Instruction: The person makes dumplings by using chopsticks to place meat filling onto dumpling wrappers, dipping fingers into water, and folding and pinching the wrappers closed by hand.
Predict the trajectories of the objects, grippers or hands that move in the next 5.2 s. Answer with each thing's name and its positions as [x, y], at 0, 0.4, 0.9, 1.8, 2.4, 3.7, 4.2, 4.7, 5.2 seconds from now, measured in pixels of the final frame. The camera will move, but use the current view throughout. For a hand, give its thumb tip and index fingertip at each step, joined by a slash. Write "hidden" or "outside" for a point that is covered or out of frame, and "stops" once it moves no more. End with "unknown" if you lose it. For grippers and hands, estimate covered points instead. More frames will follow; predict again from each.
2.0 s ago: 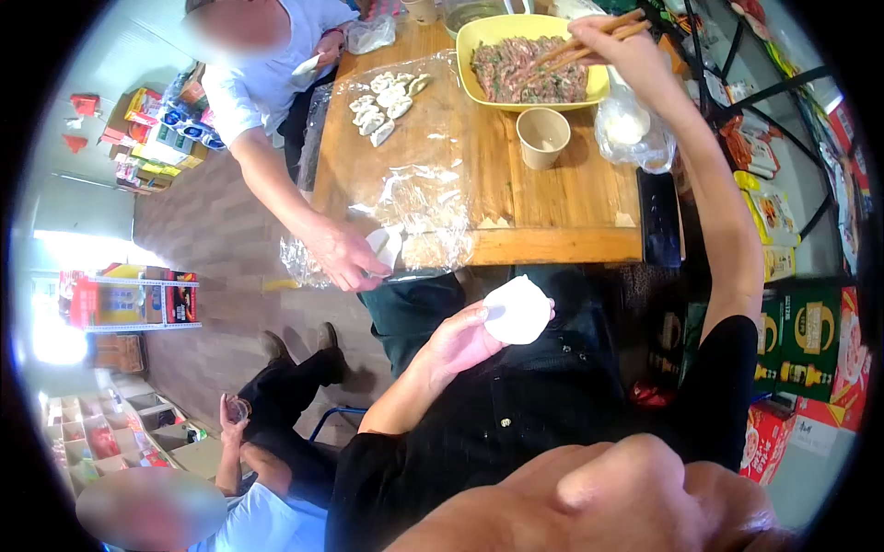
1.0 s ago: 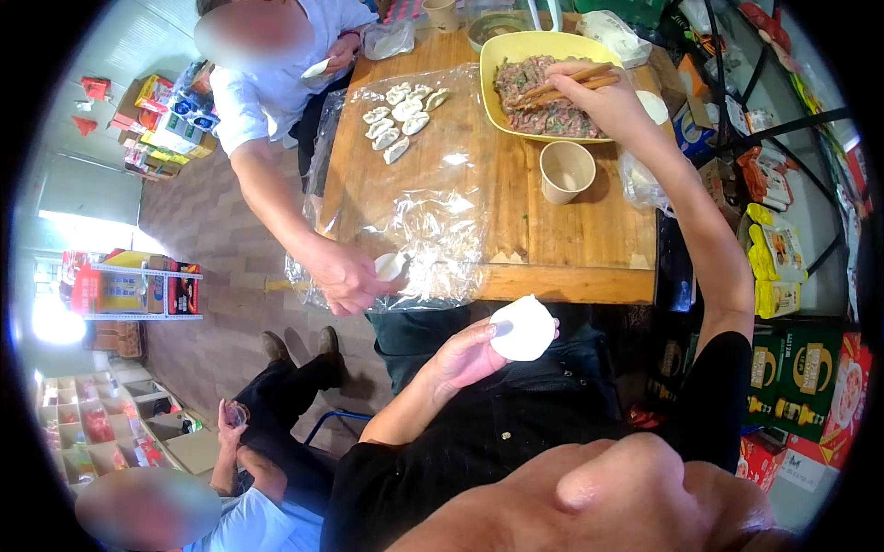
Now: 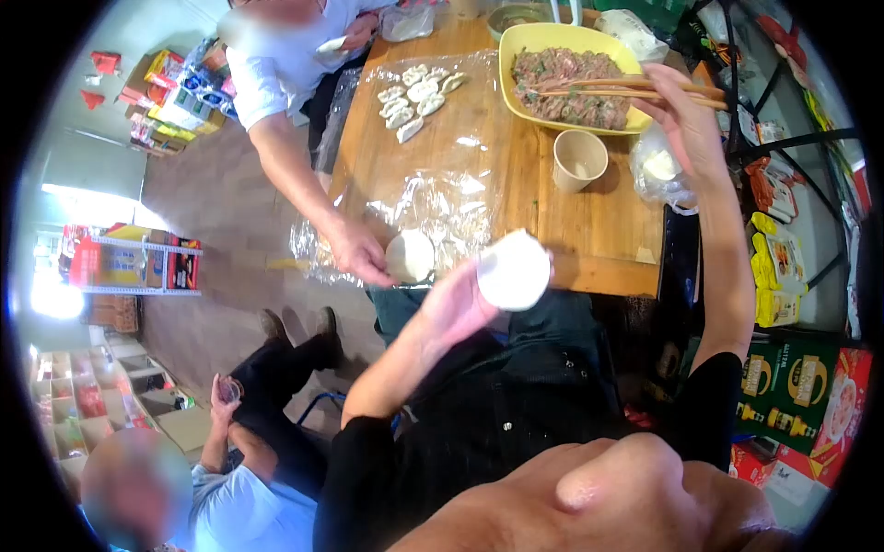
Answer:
pair of wooden chopsticks: [624, 88] [621, 254] [637, 261] [644, 227] [581, 77] [615, 191] [635, 189] stops
white dumpling wrapper: [512, 270] [521, 278] [523, 289] [514, 278] hidden [527, 223] [518, 229] [509, 234] [509, 228]
left hand: [482, 251]/[525, 239] [460, 227]/[537, 244] [447, 247]/[526, 261] [455, 238]/[521, 247] unknown
right hand: [665, 77]/[646, 66] [689, 234]/[657, 212] [706, 250]/[683, 215] [718, 206]/[690, 191] [572, 73]/[569, 67] [677, 175]/[654, 155] [687, 166]/[667, 149] [677, 145]/[655, 138] [690, 144]/[667, 134]

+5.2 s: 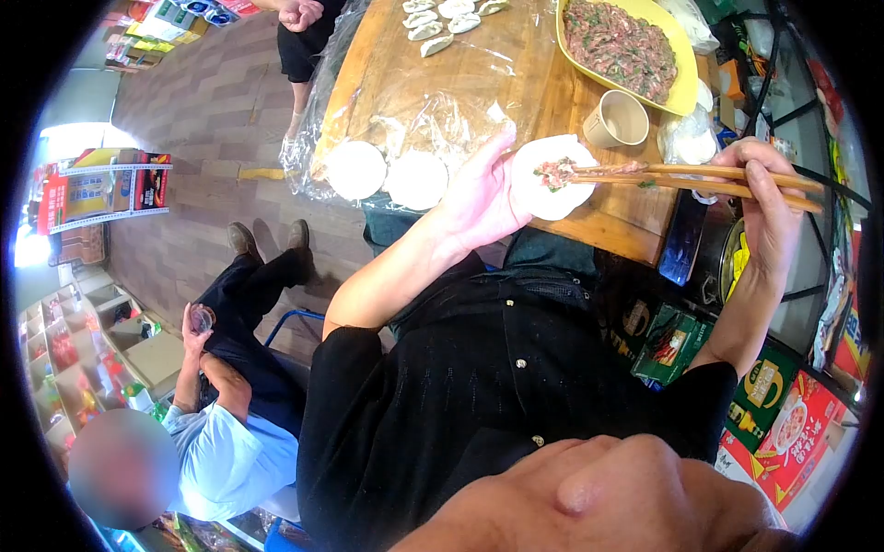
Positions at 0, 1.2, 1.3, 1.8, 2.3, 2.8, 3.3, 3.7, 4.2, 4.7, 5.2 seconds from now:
pair of wooden chopsticks: [693, 177] [626, 182] [619, 186] [614, 182] [653, 187] [654, 184] [670, 186] [666, 186] [669, 186] [660, 198] [658, 194]
white dumpling wrapper: [554, 177] [564, 185] [560, 191] [544, 194] [540, 183] [537, 183] [537, 184] [534, 185] stops
left hand: [502, 126]/[569, 143] [510, 130]/[582, 158] [506, 132]/[583, 164] [493, 137]/[564, 167] [489, 128]/[564, 153] [484, 125]/[564, 150] [485, 125]/[566, 150] [485, 127]/[564, 150] stops
right hand: [756, 169]/[737, 150] [685, 143]/[662, 135] [673, 145]/[649, 140] [668, 151]/[645, 153] [716, 167]/[694, 162] [721, 181]/[701, 168] [732, 188]/[716, 174] [730, 191]/[715, 178] [732, 199]/[717, 185] [721, 205]/[708, 193] [716, 205]/[700, 194]

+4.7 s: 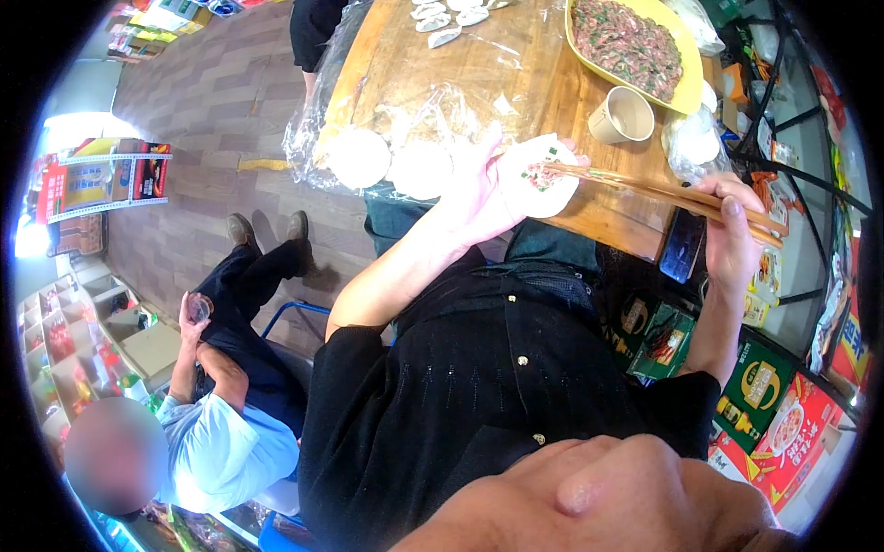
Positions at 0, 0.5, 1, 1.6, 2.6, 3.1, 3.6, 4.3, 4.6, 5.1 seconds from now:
pair of wooden chopsticks: [666, 192] [665, 188] [644, 190] [659, 200] [699, 74] stops
white dumpling wrapper: [539, 177] [537, 176] [538, 177] [537, 179] [575, 240] [609, 258] [632, 270] [644, 266] [648, 266] [642, 260]
left hand: [491, 118]/[566, 146] [491, 120]/[564, 143] [493, 119]/[568, 145] [492, 123]/[570, 150] [555, 184]/[610, 204] [629, 255]/[637, 220] [638, 153]/[643, 122] [637, 156]/[629, 126] [639, 160]/[620, 132] [619, 152]/[595, 132]
right hand: [726, 201]/[713, 189] [722, 200]/[706, 189] [694, 197]/[680, 188] [713, 199]/[699, 188] [702, 213]/[675, 175] [643, 235]/[613, 218] [663, 259]/[630, 241] [679, 260]/[639, 232] [680, 261]/[644, 232] [675, 255]/[642, 226]

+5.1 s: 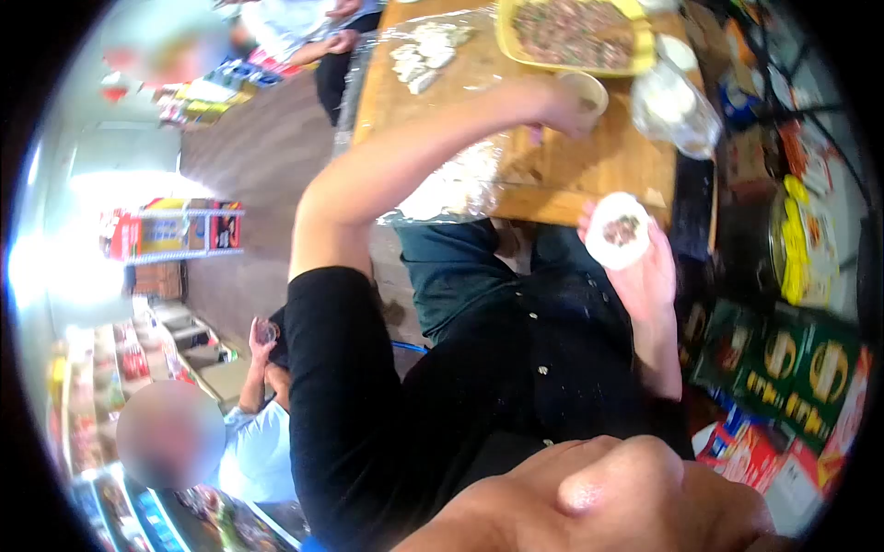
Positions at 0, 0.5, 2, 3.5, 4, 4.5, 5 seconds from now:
white dumpling wrapper: [617, 230] [622, 228] [582, 205] [568, 224] [570, 229] [554, 233] [571, 207]
left hand: [578, 135]/[554, 124] [591, 233]/[625, 201] [593, 291]/[600, 217] [558, 226]/[553, 212] [558, 223]/[552, 212] [558, 226]/[560, 182] [559, 229]/[564, 196]
right hand: [653, 217]/[609, 196] [665, 213]/[621, 193] [643, 183]/[589, 164] [570, 226]/[558, 190] [578, 228]/[569, 191] [568, 239]/[565, 219] [603, 211]/[588, 194]

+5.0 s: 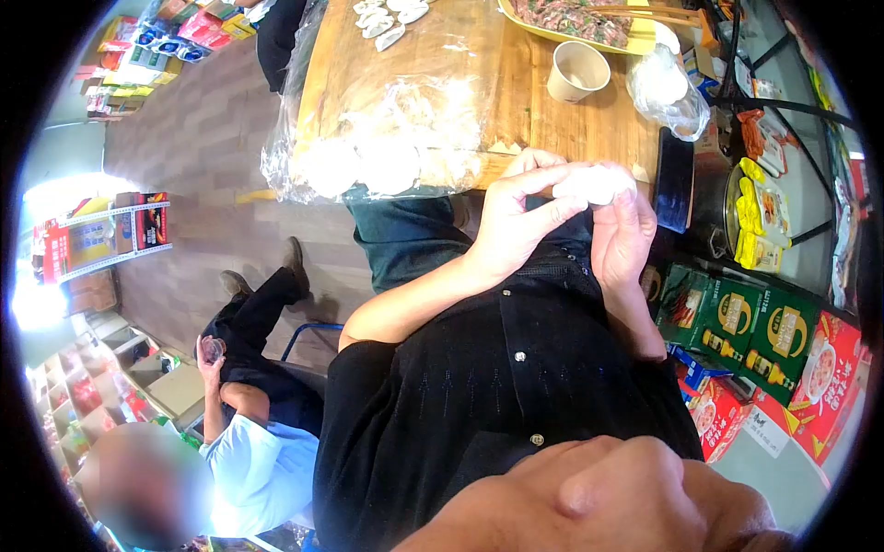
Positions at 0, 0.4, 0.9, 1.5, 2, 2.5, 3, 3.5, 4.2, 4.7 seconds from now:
white dumpling wrapper: [591, 185] [584, 189] [550, 192] [517, 205] [505, 208] [501, 213] [496, 210] [495, 212] [503, 218] [505, 223]
left hand: [583, 208]/[585, 173] [563, 191]/[570, 177] [539, 186]/[545, 175] [500, 204]/[500, 197] [512, 210]/[514, 198] [514, 213]/[512, 205] [505, 208]/[504, 208] [507, 216]/[506, 204] [508, 224]/[506, 209] [506, 218]/[504, 211]
right hand: [623, 191]/[606, 172] [597, 194]/[586, 180] [555, 191]/[554, 177] [552, 223]/[558, 178] [537, 209]/[546, 160] [525, 213]/[534, 172] [516, 218]/[532, 173] [519, 212]/[540, 166] [519, 217]/[546, 172] [515, 230]/[529, 191]

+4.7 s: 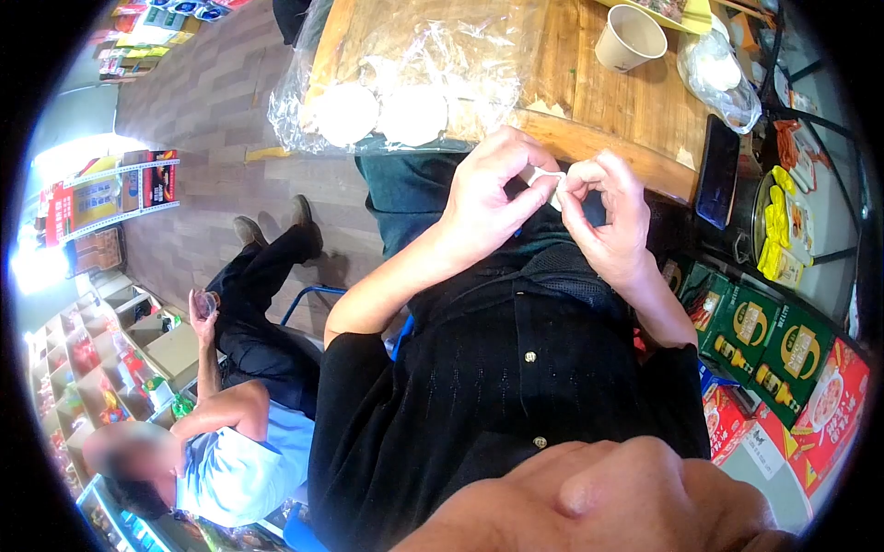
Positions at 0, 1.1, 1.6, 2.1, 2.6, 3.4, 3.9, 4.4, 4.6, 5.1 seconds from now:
white dumpling wrapper: [550, 185] [541, 190] [545, 190] [546, 197] [548, 205] [542, 173] [556, 177] [569, 188] [574, 195] [573, 221]
left hand: [550, 180]/[549, 170] [537, 188]/[539, 179] [536, 184]/[532, 171] [536, 185]/[535, 178] [541, 195]/[544, 184] [541, 181]/[543, 146] [548, 180]/[552, 155] [560, 180]/[559, 167] [567, 191]/[571, 174] [566, 213]/[569, 201]
right hand: [559, 195]/[584, 148] [549, 195]/[566, 153] [561, 192]/[588, 138] [551, 195]/[578, 140] [556, 199]/[571, 157] [555, 178]/[569, 125] [573, 177]/[604, 133] [584, 191]/[610, 140] [591, 194]/[626, 149] [607, 225]/[651, 198]

